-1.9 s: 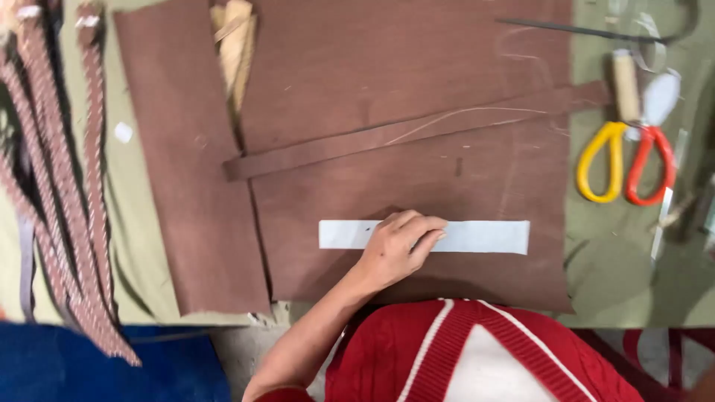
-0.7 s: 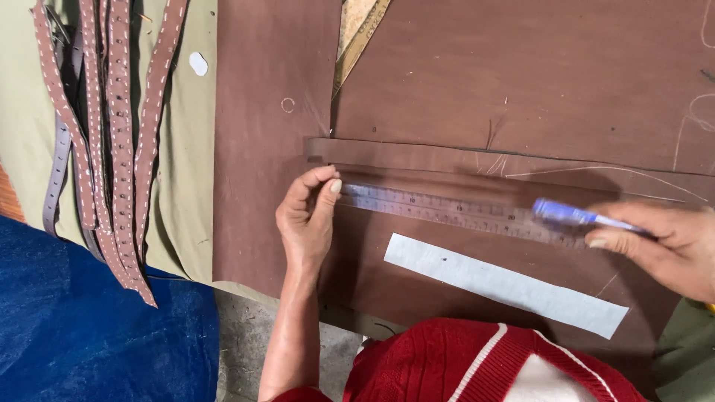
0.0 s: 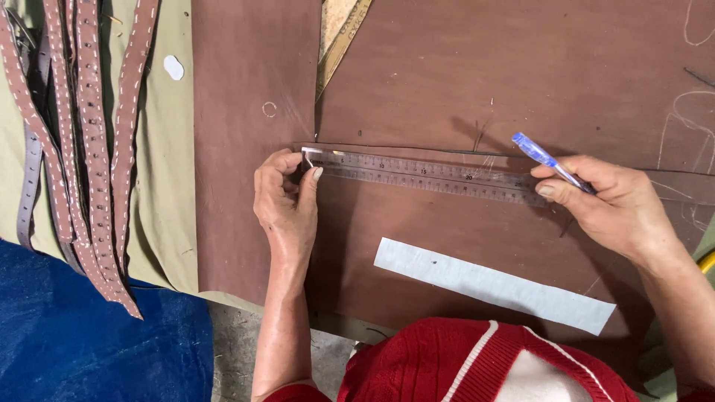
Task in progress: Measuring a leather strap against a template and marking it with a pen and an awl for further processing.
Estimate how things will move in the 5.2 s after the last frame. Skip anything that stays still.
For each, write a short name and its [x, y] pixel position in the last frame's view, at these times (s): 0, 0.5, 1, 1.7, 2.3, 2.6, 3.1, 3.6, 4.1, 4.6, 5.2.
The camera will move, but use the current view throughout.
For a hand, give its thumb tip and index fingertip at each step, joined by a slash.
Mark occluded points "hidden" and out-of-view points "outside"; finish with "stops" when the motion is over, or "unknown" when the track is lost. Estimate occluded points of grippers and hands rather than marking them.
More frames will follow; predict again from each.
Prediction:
clear plastic ruler: [427, 176] [423, 172] [411, 168] [409, 168] [412, 166] stops
blue pen: [555, 164] [556, 157] [550, 153] [547, 151] [548, 152] [547, 152] [541, 152] [533, 153] [524, 155] stops
left hand: [315, 171]/[301, 162] [308, 172]/[296, 158] [305, 171]/[296, 156] [304, 175]/[303, 158] [302, 177]/[304, 156] [302, 175]/[305, 156] [306, 168]/[306, 155] [305, 167]/[307, 156] [306, 166]/[308, 154] [305, 167]/[309, 155] [357, 190]/[371, 161]
right hand: [543, 188]/[538, 173] [544, 177]/[543, 163] [538, 173]/[539, 160] [536, 172]/[536, 158] [537, 170]/[539, 156] [535, 169]/[538, 154] [531, 168]/[536, 155] [532, 168]/[535, 157] [528, 167]/[531, 156] stops

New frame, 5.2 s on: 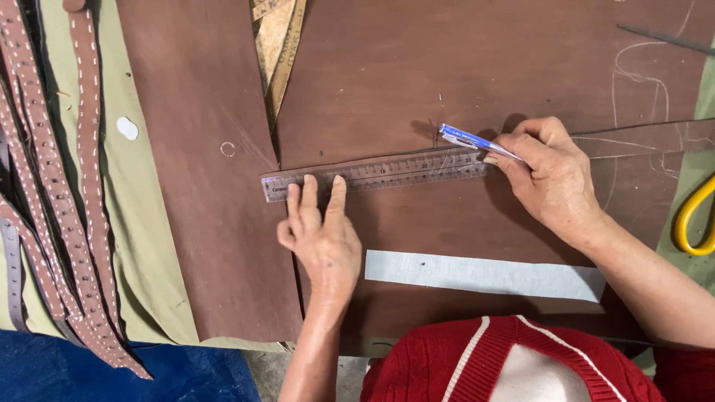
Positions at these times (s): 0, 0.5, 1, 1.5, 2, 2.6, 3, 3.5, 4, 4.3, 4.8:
clear plastic ruler: [380, 173] [378, 175] [381, 179] [406, 181] [398, 178] [403, 177] [422, 174] [383, 178] [387, 175] stops
blue pen: [485, 144] [494, 144] [472, 109] [295, 165] [284, 173] [297, 178] [322, 175] [350, 173] [387, 171] [412, 170] [475, 162]
left hand: [332, 212]/[338, 181] [326, 216]/[342, 184] [328, 228]/[340, 186] [341, 219]/[344, 190] [345, 219]/[348, 195] [344, 218]/[346, 197] [342, 216]/[345, 191] stops
right hand: [494, 158]/[494, 149] [496, 157]/[498, 146] [469, 145]/[451, 140] [272, 175]/[267, 165] [261, 181]/[257, 177] [278, 183]/[270, 181] [302, 180]/[294, 178] [328, 177]/[321, 173] [364, 174]/[357, 172] [387, 173]/[381, 170] [448, 160]/[442, 156]

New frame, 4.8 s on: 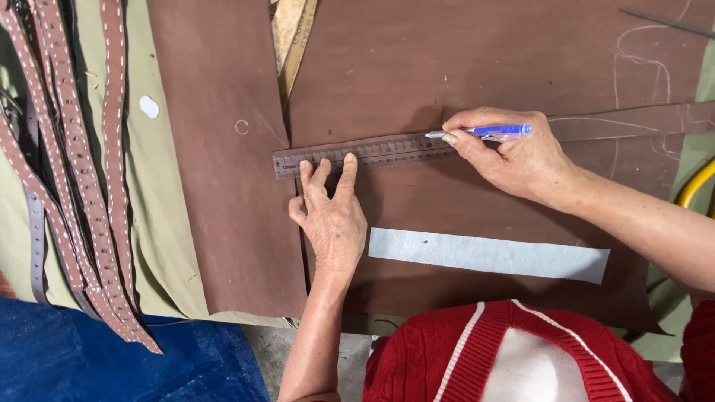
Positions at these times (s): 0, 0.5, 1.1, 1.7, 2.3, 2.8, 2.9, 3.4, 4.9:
clear plastic ruler: [397, 151] [396, 150] [396, 148] [403, 147] [410, 149] [441, 186] [458, 192] [492, 202] [492, 198]
blue pen: [478, 132] [515, 124] [563, 111] [517, 138] [507, 143] [578, 194] [607, 201] [649, 218] [646, 213]
left hand: [346, 194]/[352, 162] [343, 195]/[350, 162] [336, 193]/[348, 158] [344, 186]/[356, 162] [338, 180]/[340, 165] [280, 162]/[249, 150] [284, 157]/[253, 149] [299, 157]/[276, 156] [304, 160]/[285, 152]
right hand: [452, 131]/[446, 127] [488, 126]/[481, 120] [528, 115]/[523, 114] [511, 156]/[517, 121] [503, 166]/[509, 129] [558, 212]/[555, 199] [584, 220]/[577, 205] [616, 235]/[614, 219] [620, 227]/[615, 216]

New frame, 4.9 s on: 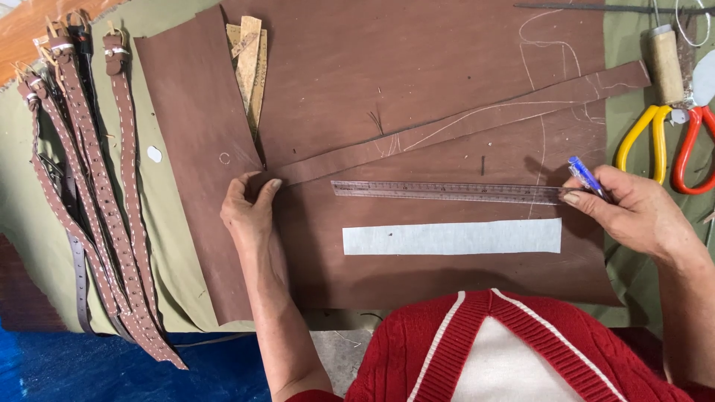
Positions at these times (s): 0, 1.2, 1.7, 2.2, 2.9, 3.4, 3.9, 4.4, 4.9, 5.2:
clear plastic ruler: [452, 192] [453, 192] [456, 197] [455, 209] [439, 160] [432, 156] stops
blue pen: [592, 183] [591, 183] [600, 176] [611, 149] [581, 106] [566, 87] [560, 85] [553, 88] stops
plain brown leather strap: [442, 131] [413, 150] [370, 168] [364, 162] stops
left hand: [276, 182]/[260, 178] [251, 212]/[234, 209] [261, 207]/[246, 201] [330, 231]/[332, 216] [341, 205]/[321, 186] [340, 203]/[320, 186] stops
right hand: [571, 200]/[566, 192] [572, 199]/[567, 192] [582, 201]/[570, 191] [587, 173]/[572, 162] [555, 118]/[558, 110] [546, 106]/[544, 101] [542, 101]/[541, 96] [540, 103]/[543, 97] [539, 104]/[542, 94] [543, 109]/[545, 99]

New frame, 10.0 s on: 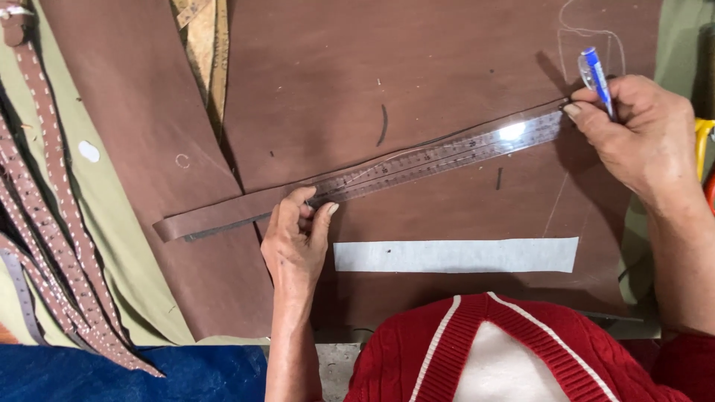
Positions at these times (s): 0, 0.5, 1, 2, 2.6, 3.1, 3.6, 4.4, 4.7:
left hand: [331, 207]/[312, 192] [333, 207]/[314, 191] [332, 206]/[314, 190] [331, 205]/[317, 189] [334, 203]/[313, 188] [354, 206]/[366, 180] [412, 203]/[405, 175] [403, 196]/[403, 175] [399, 189]/[401, 174]

